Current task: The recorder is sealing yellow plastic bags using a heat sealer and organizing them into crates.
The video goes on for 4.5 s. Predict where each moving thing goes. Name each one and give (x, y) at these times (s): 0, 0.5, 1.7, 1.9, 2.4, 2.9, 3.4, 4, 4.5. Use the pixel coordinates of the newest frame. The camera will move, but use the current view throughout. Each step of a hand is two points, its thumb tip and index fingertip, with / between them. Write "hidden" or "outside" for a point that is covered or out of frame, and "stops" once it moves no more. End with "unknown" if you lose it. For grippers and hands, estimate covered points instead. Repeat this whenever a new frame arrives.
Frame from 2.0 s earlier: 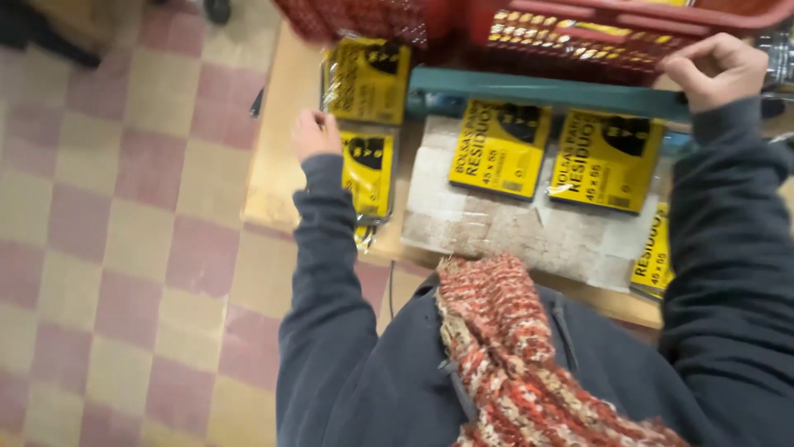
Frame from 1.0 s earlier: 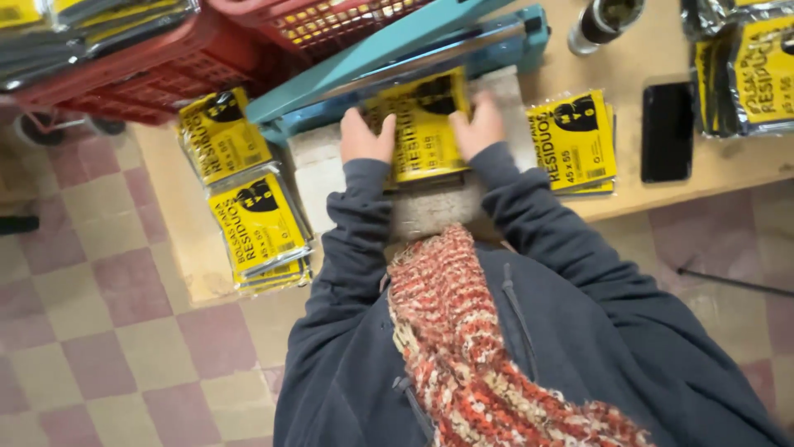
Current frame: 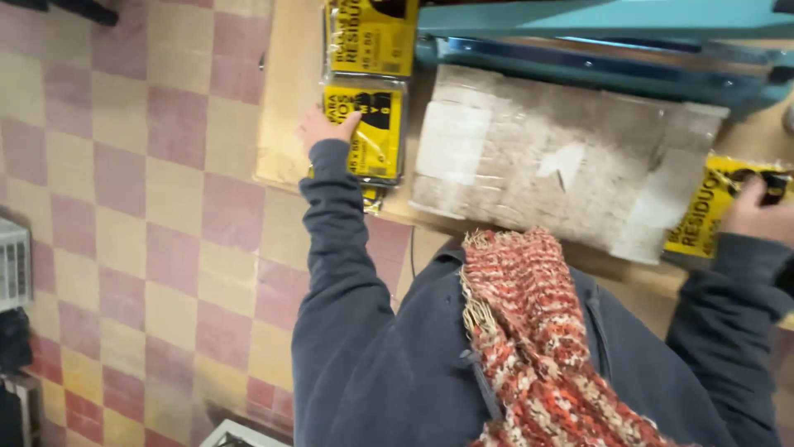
teal heat sealer: (608, 43) (608, 43) (608, 43) (608, 43) (608, 43) (608, 43) (608, 43) (586, 52) (575, 36)
yellow garbage bag pack: (366, 130) (353, 145) (498, 129) (494, 123) (499, 113) (514, 110) (515, 105) (506, 102) (506, 102)
yellow garbage bag pack: hidden (404, 148) (608, 137) (607, 138) (608, 132) (618, 128) (619, 126) (624, 122) (624, 122)
left hand: (355, 115)/(319, 105) (328, 129)/(318, 121) (455, 69)/(448, 61) (451, 63)/(437, 63) (454, 60)/(435, 73) (472, 75)/(455, 72) (548, 182)/(556, 133) (551, 216)/(550, 197) (335, 113)/(320, 108)
right hand: (729, 177)/(744, 167) (407, 132)/(410, 96) (687, 88)/(683, 82) (690, 90)/(691, 79) (703, 78)/(720, 75) (683, 96)/(710, 89) (667, 128)/(670, 103) (641, 23)/(660, 14) (683, 32)/(694, 22)

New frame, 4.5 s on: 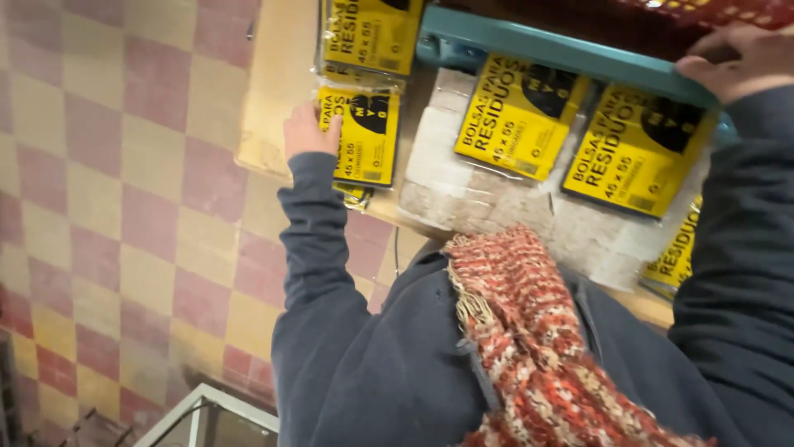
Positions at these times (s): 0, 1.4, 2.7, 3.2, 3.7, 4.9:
teal heat sealer: (583, 60) (585, 67) (629, 77) stops
yellow garbage bag pack: (521, 118) (521, 118) (572, 109) (590, 109) hidden hidden
yellow garbage bag pack: (638, 149) (638, 149) (585, 171) (585, 169) (700, 248) (668, 212)
yellow garbage bag pack: (360, 137) (343, 136) stops
left hand: (338, 116)/(323, 110) (459, 126)/(439, 122) (522, 131)/(507, 110) (511, 133)/(509, 94) (636, 216)/(643, 159) (416, 154)/(412, 151)
right hand: (684, 65)/(695, 57) (641, 65)/(661, 56) (647, 200)/(655, 194) (753, 285)/(766, 268) (645, 264)/(671, 235) (683, 216)/(720, 218)

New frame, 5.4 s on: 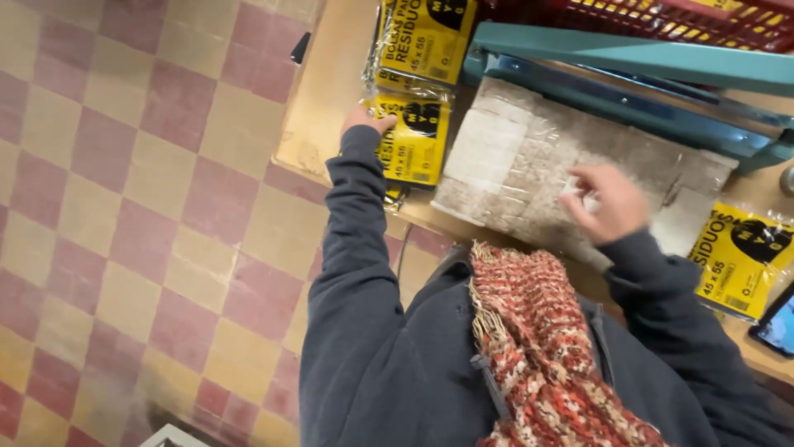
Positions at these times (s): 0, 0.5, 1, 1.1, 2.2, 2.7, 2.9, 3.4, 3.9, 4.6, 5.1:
teal heat sealer: (639, 81) (639, 81) (639, 81) (639, 81) (639, 81) (639, 81) (639, 81) (639, 81) (639, 81) (686, 90) (625, 98)
yellow garbage bag pack: (412, 139) (468, 153) (566, 212) (566, 212) (545, 120) (554, 118) (554, 120) (560, 118) (562, 124) (558, 130) (562, 131)
yellow garbage bag pack: hidden (488, 159) (606, 226) (608, 225) (640, 155) (653, 152) (665, 149) (673, 150) (682, 162) (672, 174) (672, 174)
left hand: (393, 119)/(366, 112) (432, 151)/(420, 132) (535, 153)/(531, 143) (541, 157)/(531, 144) (513, 70)/(498, 75) (544, 114)/(529, 88) (561, 127)/(547, 66) (551, 190)/(573, 129) (534, 190)/(562, 137) (585, 177)/(599, 108) (601, 219)/(648, 171)
right hand: (568, 198)/(577, 176) (533, 154)/(532, 115) (635, 198)/(631, 198) (648, 196)/(635, 195) (722, 127)/(743, 122) (694, 138)/(731, 130) (636, 153)/(659, 130) (587, 145)/(600, 107) (612, 187)/(641, 143) (747, 102)/(783, 73) (702, 95)/(720, 78)

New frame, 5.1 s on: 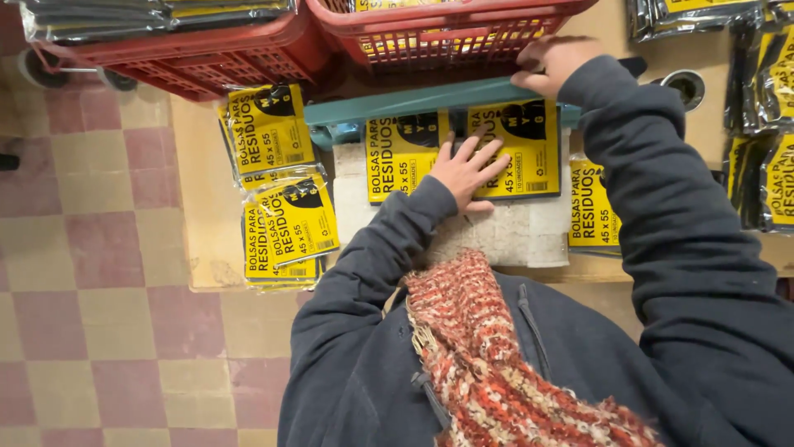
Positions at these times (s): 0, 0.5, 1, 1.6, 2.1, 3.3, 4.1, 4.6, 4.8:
teal heat sealer: (465, 99) (462, 90) (453, 100) (449, 89) (453, 94) (465, 82) stops
yellow garbage bag pack: (514, 149) (514, 149) (514, 149) (514, 149) (514, 149) (518, 128) (459, 140) (654, 181) (642, 170)
yellow garbage bag pack: (298, 220) (298, 220) (303, 214) (292, 222) (308, 216) (434, 205) (426, 230) (417, 212) (435, 197)
yellow garbage bag pack: hidden hidden hidden hidden hidden hidden hidden (412, 261) (434, 241)
left hand: (491, 209)/(506, 155) (453, 199)/(439, 169) (258, 199)/(246, 207) (268, 220)/(253, 208) (278, 210)/(261, 204) (425, 169)/(429, 147) (407, 203)/(421, 172) (399, 181)/(404, 166) (411, 173)/(413, 157)
right hand: (514, 80)/(523, 59) (532, 76)/(550, 57) (534, 85)/(549, 69) (540, 75)/(553, 65) (541, 74)/(554, 66) (542, 111)/(572, 96) (479, 130)/(495, 122) (673, 177)/(696, 175) (634, 171)/(661, 154)

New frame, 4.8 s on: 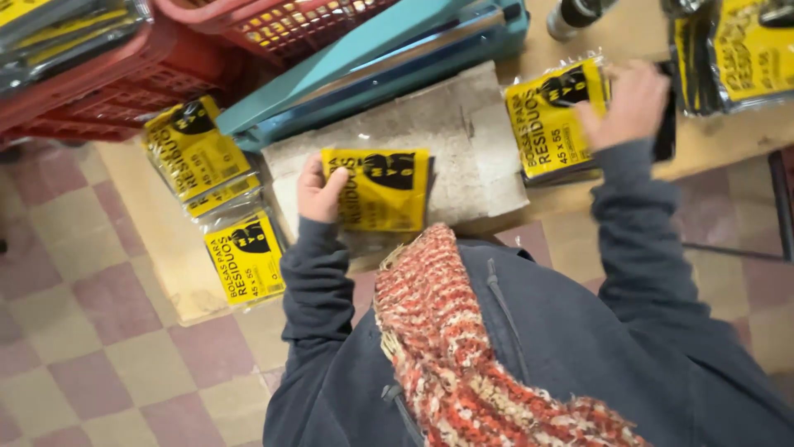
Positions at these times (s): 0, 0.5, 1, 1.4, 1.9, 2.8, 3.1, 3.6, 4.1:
teal heat sealer: (378, 72) (378, 72) (378, 72) (378, 72) (378, 72) (378, 72) (378, 72) (356, 70) (358, 79)
yellow garbage bag pack: (558, 120) (461, 160) stops
yellow garbage bag pack: (377, 190) (355, 182) (325, 167) (319, 156) (324, 153) (316, 153) (312, 153) (310, 166) (310, 166)
yellow garbage bag pack: (392, 231) (431, 162) (423, 121) (427, 115) (417, 116) (419, 117) (407, 117) (393, 137) (393, 137)
left hand: (344, 173)/(341, 155) (296, 167)/(306, 163) (268, 139)/(260, 143) (264, 135)/(255, 138) (265, 128)/(259, 132) (362, 127)/(313, 97) (388, 148)/(348, 110) (422, 183)/(396, 131) (418, 183)/(394, 136)
right hand: (573, 111)/(594, 87) (448, 115)/(441, 125) (446, 50)/(448, 45) (457, 40)/(462, 38) (448, 41)/(454, 32) (448, 44)/(457, 36) (444, 48)/(450, 46) (385, 30)/(404, 15) (403, 49)/(407, 33)

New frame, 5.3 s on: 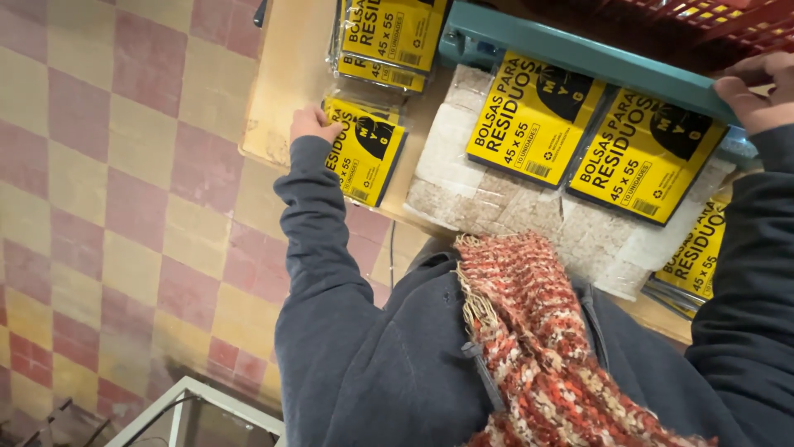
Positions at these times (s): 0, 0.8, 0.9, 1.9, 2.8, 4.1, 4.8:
teal heat sealer: (602, 65) (632, 66) (619, 58) stops
yellow garbage bag pack: (533, 119) (536, 109) (535, 108) (592, 131) hidden hidden hidden
yellow garbage bag pack: (648, 154) (648, 154) (648, 154) (594, 146) (733, 243) stops
yellow garbage bag pack: (362, 154) (361, 143) (361, 143) (361, 143) (355, 139) (480, 216) (496, 118)
yellow garbage bag pack: hidden hidden hidden hidden (397, 146) (557, 215) (609, 147)
left hand: (345, 127)/(323, 125) (512, 96)/(481, 74) (509, 92)/(482, 72) (577, 125)/(574, 95) (341, 118)/(328, 105) (459, 193)/(468, 188) (453, 62)/(439, 62)
right hand: (726, 85)/(736, 78) outside/(781, 43) (756, 95)/(730, 103) (638, 150)/(686, 132) (467, 167)/(467, 143) (616, 209)/(618, 205) (692, 110)/(707, 106)

